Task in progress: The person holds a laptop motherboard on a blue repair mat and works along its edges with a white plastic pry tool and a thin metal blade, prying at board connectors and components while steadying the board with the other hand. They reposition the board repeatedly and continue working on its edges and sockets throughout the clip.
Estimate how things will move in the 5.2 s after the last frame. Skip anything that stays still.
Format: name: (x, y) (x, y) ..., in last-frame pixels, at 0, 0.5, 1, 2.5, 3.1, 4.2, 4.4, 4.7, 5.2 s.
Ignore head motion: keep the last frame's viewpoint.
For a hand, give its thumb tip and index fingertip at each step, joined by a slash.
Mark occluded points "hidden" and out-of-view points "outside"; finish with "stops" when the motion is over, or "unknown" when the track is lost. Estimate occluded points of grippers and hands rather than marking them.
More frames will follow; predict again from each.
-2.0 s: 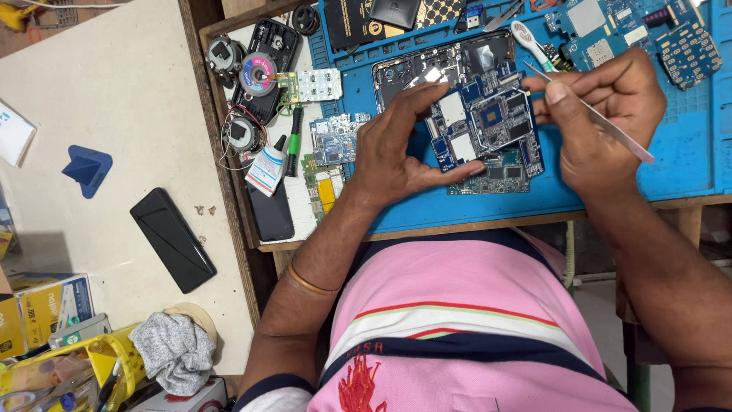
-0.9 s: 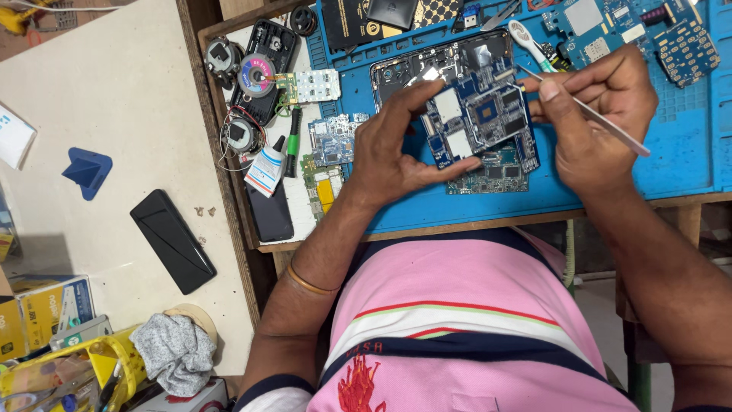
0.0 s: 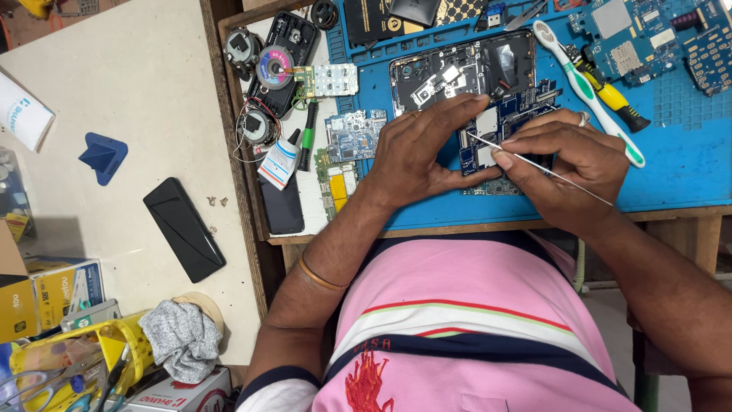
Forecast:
dark blue circuit board: (506, 124) (499, 119) (487, 96) (498, 101) (501, 104) (499, 112) (499, 113) (497, 116) (512, 91)
metal tweezers: (540, 168) (559, 168) (595, 152) (588, 142) (588, 133) (598, 137) (598, 139) (595, 141) (601, 135)
left hand: (498, 174)/(483, 102) (491, 167)/(465, 84) (483, 158)/(439, 62) (481, 150)/(449, 73) (480, 141)/(451, 87) (490, 176)/(453, 71) (491, 176)/(453, 73) (490, 173)/(452, 75) (476, 153)/(455, 56)
right hand: (499, 154)/(510, 146) (526, 146)/(534, 138) (555, 124)/(540, 132) (543, 122)/(534, 124) (544, 116)/(534, 111) (550, 117)/(538, 131) (548, 118)/(539, 133) (545, 122)/(538, 138) (556, 110)/(546, 124)

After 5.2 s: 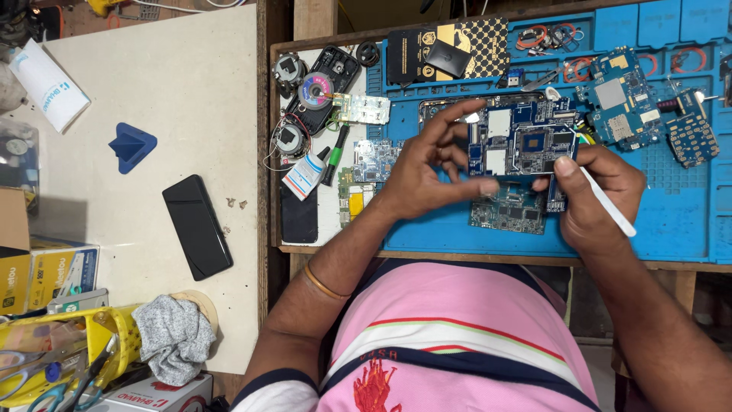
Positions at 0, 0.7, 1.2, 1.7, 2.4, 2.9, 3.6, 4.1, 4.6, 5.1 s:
dark blue circuit board: (523, 142) (520, 142) (518, 144) (513, 145) (509, 149) (508, 150) (521, 156) (527, 168) (518, 156) (514, 153)
metal tweezers: (596, 189) (596, 188) (594, 188) (586, 191) (583, 193) (581, 192) (603, 187) (604, 186) (598, 184) (606, 190)
left hand: (488, 190)/(477, 106) (463, 146)/(473, 119) (460, 143)/(470, 125) (465, 145)/(470, 122) (464, 152)/(470, 123) (462, 152)/(469, 124) (497, 212)/(483, 127) (501, 205)/(488, 154) (498, 214)/(483, 121) (495, 207)/(482, 115)
right hand: (559, 163)/(549, 174) (558, 161)/(549, 172) (555, 162)/(546, 174) (549, 165)/(543, 172) (545, 167)/(540, 172) (544, 168)/(540, 171) (564, 159)/(552, 167) (567, 166)/(560, 167) (562, 162)/(551, 162) (566, 158)/(545, 176)

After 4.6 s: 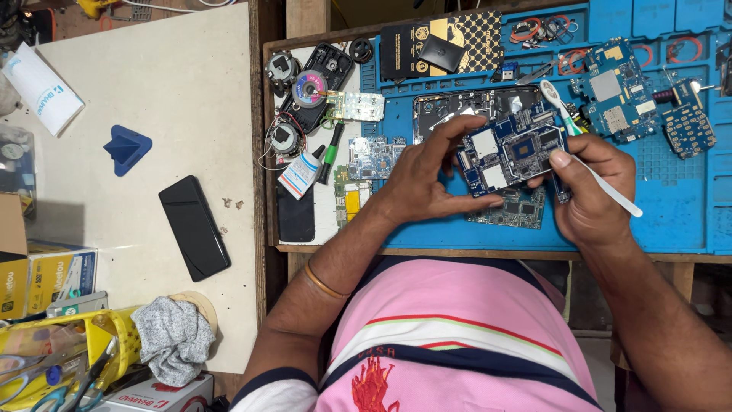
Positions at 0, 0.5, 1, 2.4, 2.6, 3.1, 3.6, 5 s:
dark blue circuit board: (514, 151) (509, 148) (505, 152) (502, 158) (502, 158) (498, 163) (497, 162) (505, 177)
metal tweezers: (595, 177) (602, 184) (595, 185) (589, 193) (589, 192) (585, 194) (583, 191) (581, 177)
left hand: (495, 209)/(478, 116) (491, 202)/(477, 110) (498, 208)/(476, 109) (499, 206)/(474, 116) (499, 204)/(474, 116) (496, 205)/(471, 121) (495, 203)/(473, 125) (497, 207)/(496, 144)
right hand: (558, 156)/(547, 157) (562, 152)/(542, 170) (557, 158)/(539, 176) (548, 167)/(536, 183) (548, 167)/(536, 185) (543, 171)/(536, 186) (541, 168)/(532, 181) (547, 162)/(540, 155)

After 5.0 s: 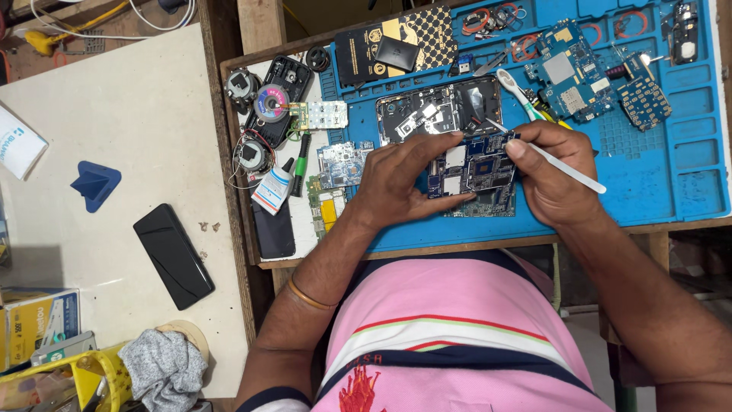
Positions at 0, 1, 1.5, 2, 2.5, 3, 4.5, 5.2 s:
dark blue circuit board: (475, 167) (476, 175) (476, 174) (466, 155) (466, 149) (458, 141) (461, 139) (468, 146)
metal tweezers: (548, 158) (539, 158) (540, 155) (535, 157) (535, 158) (532, 157) (550, 162) (556, 160)
left hand: (470, 198)/(459, 137) (467, 201)/(457, 149) (468, 202)/(457, 149) (468, 195)/(438, 116) (468, 189)/(438, 113) (465, 182)/(428, 106) (468, 180)/(429, 102) (471, 200)/(439, 111)
right hand: (514, 147)/(506, 141) (500, 168)/(507, 158) (509, 161)/(509, 157) (497, 162)/(498, 134) (498, 153)/(488, 136) (499, 152)/(484, 139) (513, 140)/(498, 153) (515, 139)/(504, 154)

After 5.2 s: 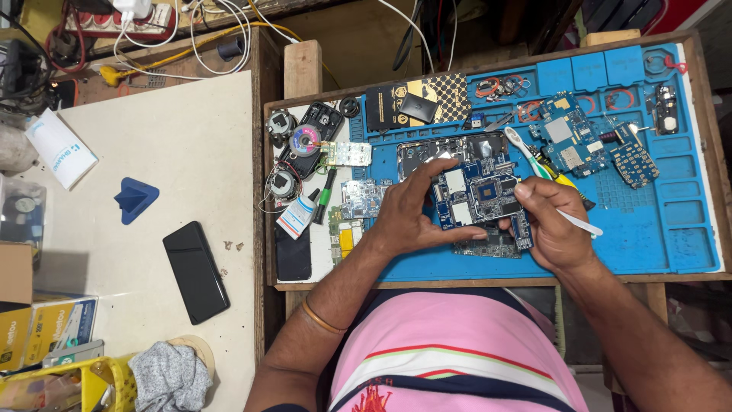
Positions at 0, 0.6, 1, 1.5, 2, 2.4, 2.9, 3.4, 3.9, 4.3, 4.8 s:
dark blue circuit board: (478, 193) (477, 195) (478, 194) (463, 176) (470, 179) (454, 166) (448, 158) (449, 162) (456, 165) (463, 174) (467, 182)
metal tweezers: (557, 212) (555, 212) (554, 212) (546, 213) (539, 212) (533, 207) (529, 206) (530, 209) (528, 214) (530, 224) (555, 218)
left hand: (480, 241)/(454, 161) (479, 239)/(453, 163) (479, 237)/(453, 161) (473, 220)/(434, 151) (474, 221)/(443, 150) (466, 203)/(422, 142) (461, 193)/(414, 135) (463, 197)/(418, 140) (467, 201)/(426, 138) (471, 215)/(436, 146) (472, 224)/(438, 152)
right hand: (521, 190)/(511, 203) (518, 190)/(510, 206) (517, 189)/(507, 204) (514, 195)/(502, 206) (502, 206)/(500, 209) (497, 207)/(490, 194) (496, 205)/(488, 187) (494, 208)/(487, 192) (489, 213)/(485, 194) (495, 239)/(485, 204) (533, 206)/(496, 202)

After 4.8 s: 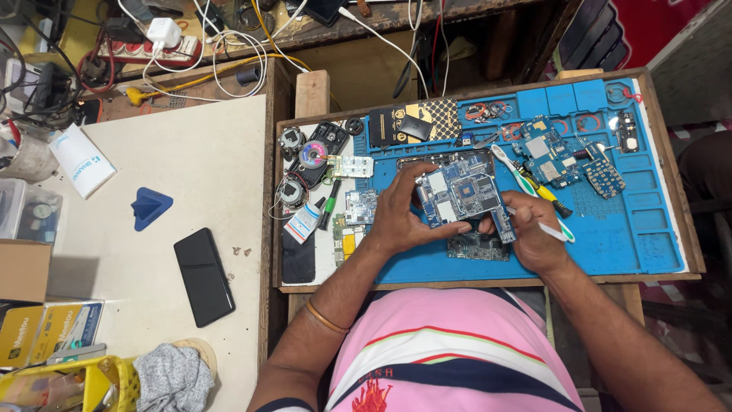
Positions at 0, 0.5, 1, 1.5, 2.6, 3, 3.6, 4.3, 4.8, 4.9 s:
dark blue circuit board: (459, 193) (464, 197) (468, 199) (467, 200) (467, 204) (465, 203) (469, 203) (474, 202) (459, 184) (459, 184)
metal tweezers: (538, 225) (528, 218) (532, 220) (548, 222) (532, 210) (551, 204) (516, 233) (490, 238) (554, 212) (539, 213)
left hand: (463, 231)/(433, 166) (467, 234)/(438, 168) (469, 235)/(442, 169) (470, 233)/(440, 169) (469, 238)/(445, 175) (469, 236)/(442, 174) (470, 238)/(454, 175) (473, 238)/(460, 181) (461, 225)/(433, 159) (463, 222)/(435, 154)
right hand: (518, 214)/(485, 213) (497, 205)/(486, 212) (502, 201)/(490, 214) (527, 190)/(502, 193) (506, 201)/(508, 194) (522, 187)/(523, 183) (488, 219)/(496, 215) (471, 232)/(471, 223) (530, 200)/(525, 191) (515, 199)/(510, 196)

